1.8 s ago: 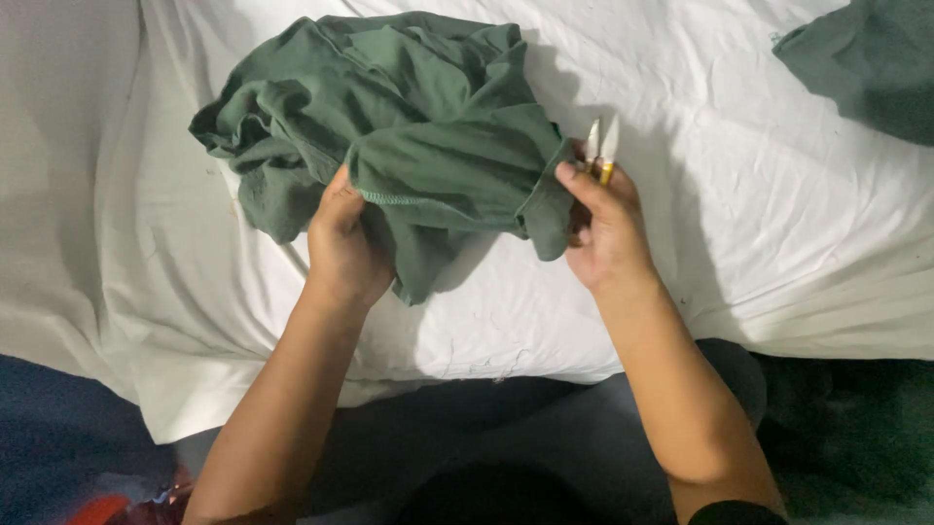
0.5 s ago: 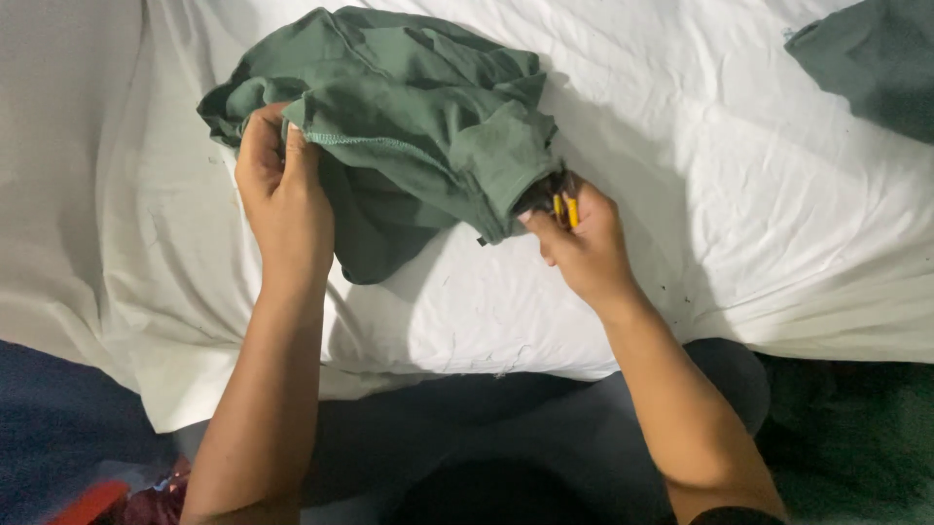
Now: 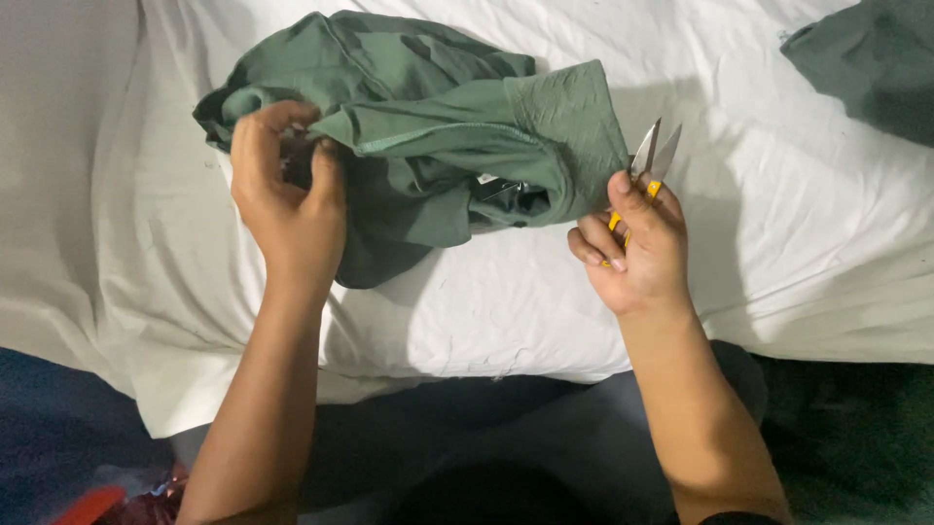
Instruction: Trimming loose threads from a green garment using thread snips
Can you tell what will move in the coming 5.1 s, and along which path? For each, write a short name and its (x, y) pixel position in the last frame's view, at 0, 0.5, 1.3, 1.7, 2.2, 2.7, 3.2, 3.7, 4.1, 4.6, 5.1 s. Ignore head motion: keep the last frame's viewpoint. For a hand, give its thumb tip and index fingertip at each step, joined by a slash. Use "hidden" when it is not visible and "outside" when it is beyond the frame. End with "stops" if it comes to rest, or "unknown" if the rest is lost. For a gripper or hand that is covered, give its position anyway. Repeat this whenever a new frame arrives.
yellow-handled thread snips: (642, 185) (623, 192) (559, 219) (623, 191) (657, 185) (620, 189) (551, 232) (573, 212) (570, 210) (599, 212) (542, 245)
left hand: (327, 141)/(313, 120) (484, 213)/(477, 207) (470, 205)/(464, 198) (459, 235)/(465, 165) (422, 211)/(442, 180) (475, 235)/(481, 215) (478, 226)/(470, 205) (469, 208)/(467, 201) (487, 233)/(475, 201) (478, 237)/(482, 200) (480, 246)/(485, 210)
right hand: (617, 174)/(636, 209) (594, 192)/(611, 220) (497, 228)/(522, 203) (585, 186)/(568, 189) (641, 170)/(623, 195) (612, 171)/(583, 180) (502, 253)/(526, 206) (530, 206)/(535, 224) (533, 204)/(534, 216) (554, 209)/(570, 205) (506, 231)/(521, 214)

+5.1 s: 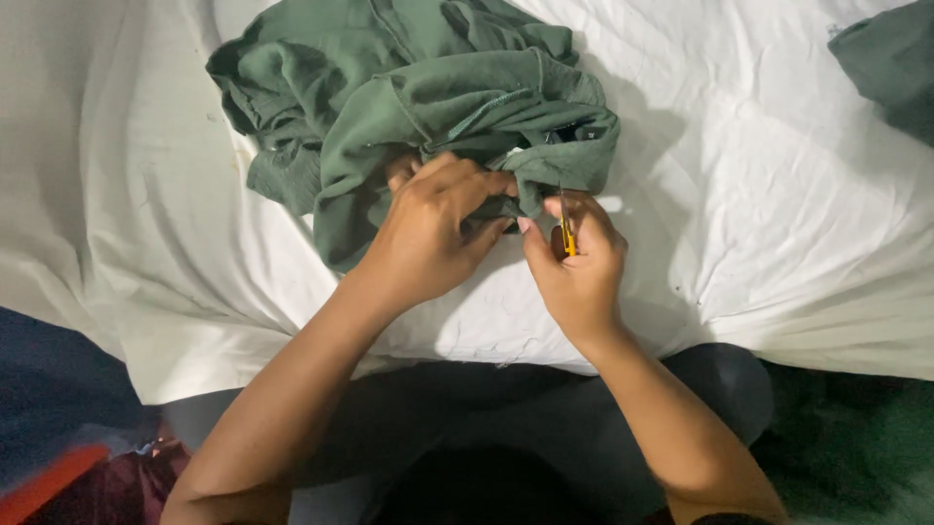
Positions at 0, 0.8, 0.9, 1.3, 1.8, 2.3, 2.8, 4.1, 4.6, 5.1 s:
yellow-handled thread snips: (566, 233) (587, 205) (589, 207) (582, 221) (595, 203) (583, 221) (584, 209) (583, 203) (566, 216) (636, 181)
left hand: (503, 230)/(515, 192) (511, 212)/(510, 206) (516, 216)/(515, 207) (513, 211)/(510, 210) (517, 225)/(507, 223) (518, 212)/(513, 208) (512, 211)/(504, 211) (509, 219)/(503, 213) (517, 216)/(498, 157) (499, 239)/(505, 229)
right hand: (529, 215)/(548, 199) (542, 208)/(545, 209) (544, 209)/(547, 207) (537, 215)/(545, 203) (549, 202)/(555, 207) (541, 213)/(547, 205) (535, 211)/(542, 207) (541, 204)/(547, 214) (517, 219)/(525, 209) (588, 176)/(595, 168)

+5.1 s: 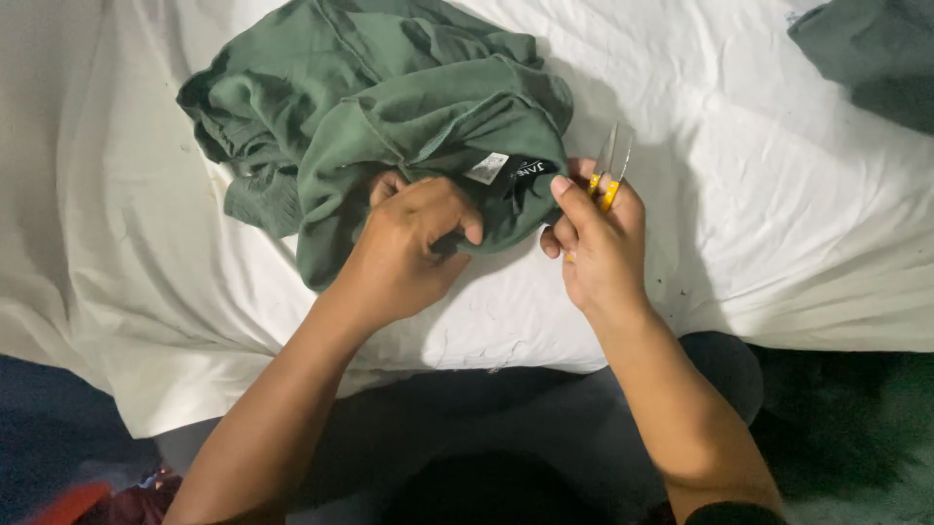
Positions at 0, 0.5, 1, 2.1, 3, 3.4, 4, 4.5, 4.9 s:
green shirt with black hang tag: (379, 128) (414, 123) (448, 129) (389, 145) (384, 143) (386, 137) (387, 137) (396, 145) (395, 154)
yellow-handled thread snips: (606, 181) (726, 163) (779, 155) (585, 157) (563, 180) (447, 298) (497, 318) (579, 166) (549, 183)
left hand: (474, 247)/(478, 238) (489, 234)/(490, 210) (292, 171)/(285, 170) (397, 225)/(411, 184) (384, 160)/(367, 145) (403, 169)/(389, 160) (401, 174)/(388, 157) (390, 224)/(418, 196) (422, 258)/(432, 232)
right hand: (559, 179)/(566, 171) (673, 158)/(691, 140) (715, 152)/(728, 119) (552, 158)/(559, 133) (533, 169)/(536, 163) (432, 272)/(412, 268) (462, 315)/(461, 326) (528, 164)/(558, 132) (509, 168)/(528, 163)

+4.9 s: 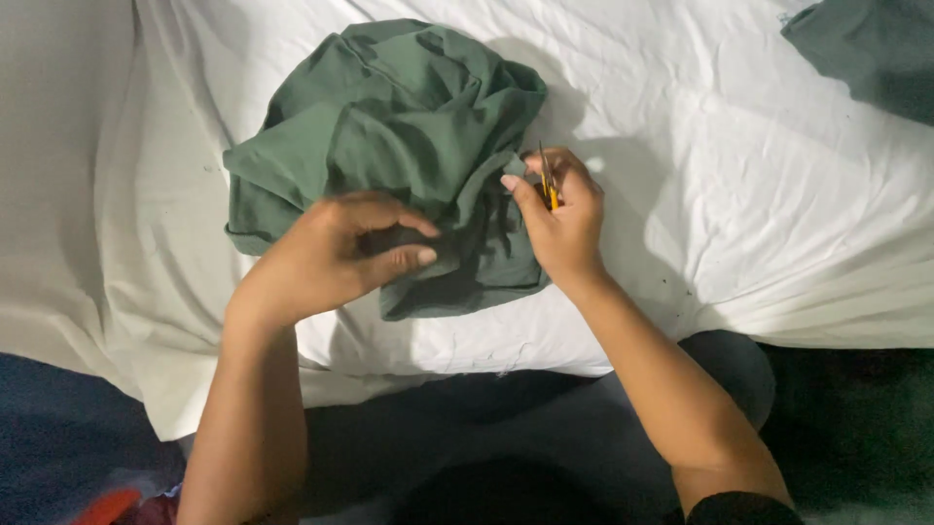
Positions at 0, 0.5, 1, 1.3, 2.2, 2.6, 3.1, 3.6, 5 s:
green shirt with black hang tag: (401, 163) (400, 175) (403, 180) (424, 177) (502, 166) (492, 166) (482, 168) (521, 162) (514, 159)
yellow-handled thread snips: (550, 187) (509, 300) (537, 223) (637, 155) (747, 137) (607, 192) (726, 105) (535, 229) (566, 279)
left hand: (426, 258)/(436, 234) (466, 245)/(468, 233) (442, 203)/(436, 182) (358, 198)/(342, 155) (345, 152)/(283, 100) (339, 177)/(336, 162) (316, 166)/(340, 130) (403, 205)/(423, 151) (398, 195)/(400, 118)
right hand: (511, 174)/(529, 169) (479, 261)/(483, 268) (502, 215)/(514, 200) (599, 145)/(606, 150) (680, 127)/(686, 121) (535, 213)/(599, 144) (715, 84)/(717, 88) (484, 212)/(487, 206) (516, 316)/(513, 300)

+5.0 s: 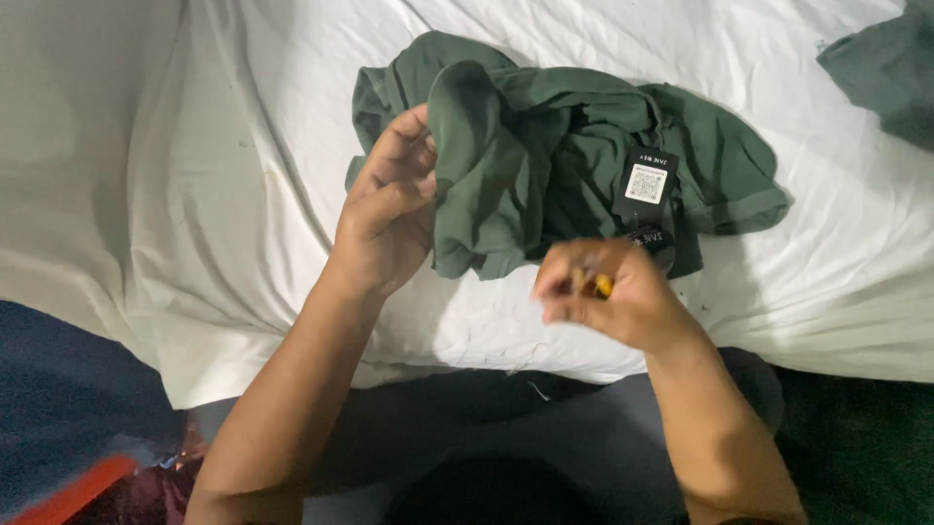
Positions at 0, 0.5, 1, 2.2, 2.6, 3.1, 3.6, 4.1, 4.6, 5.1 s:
yellow-handled thread snips: (593, 281) (638, 214) (629, 220) (594, 288) (591, 262) (580, 275) (619, 249) (597, 252) (604, 213) (558, 233)
left hand: (435, 186)/(443, 111) (485, 222)/(474, 127) (515, 257)/(535, 183) (512, 217)/(495, 214) (532, 255)/(530, 195) (541, 247)/(540, 224) (542, 240)/(538, 227) (541, 246)/(542, 238) (525, 238)/(524, 227) (508, 214)/(513, 196)
right hand: (540, 315)/(537, 299) (600, 211)/(593, 208) (581, 215)/(586, 223) (541, 260)/(565, 234) (545, 233)/(562, 223) (547, 235)/(546, 234) (593, 223)/(581, 239) (565, 226)/(562, 237) (594, 224)/(579, 207) (546, 238)/(546, 214)

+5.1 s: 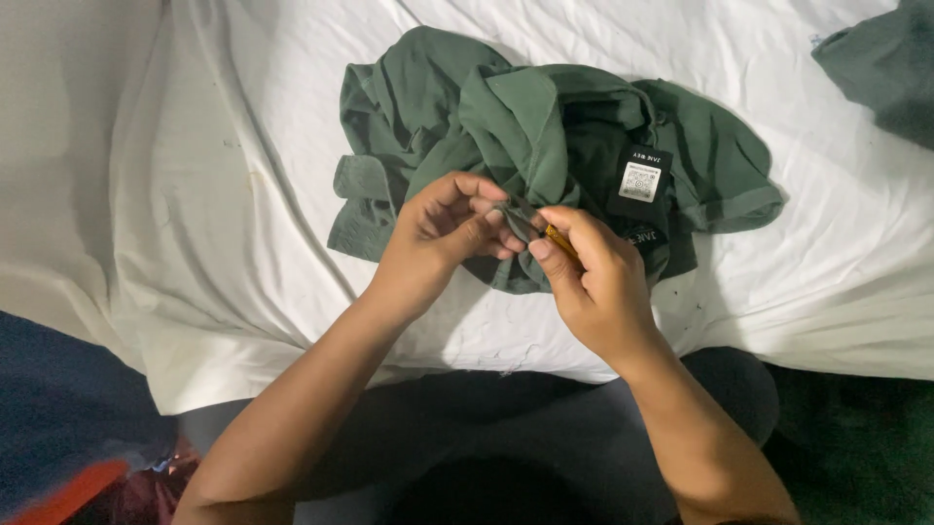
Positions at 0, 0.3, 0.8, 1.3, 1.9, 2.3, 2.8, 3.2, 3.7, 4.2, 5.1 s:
green shirt with black hang tag: (543, 156) (544, 156) (545, 158) (555, 160) (561, 160) (556, 160) (549, 160) (542, 157) stops
yellow-handled thread snips: (552, 233) (555, 236) (534, 263) (518, 263) (527, 256) (577, 229) (608, 204) (592, 217) (597, 220) (609, 198) (627, 229)
left hand: (500, 214)/(506, 196) (500, 218)/(507, 203) (483, 199)/(487, 200) (497, 200)/(503, 203) (499, 204)/(502, 211) (496, 217)/(499, 231) (520, 261)/(508, 216) (529, 251)/(525, 215) (498, 226)/(507, 193) (505, 233)/(502, 167) (497, 242)/(510, 177)
right hand: (539, 239)/(539, 214) (565, 232)/(537, 222) (546, 239)/(505, 256) (529, 236)/(501, 278) (536, 236)/(505, 261) (521, 248)/(552, 202) (585, 236)/(569, 198) (572, 248)/(556, 205) (565, 234)/(560, 211) (577, 209)/(574, 191) (587, 221)/(598, 211)

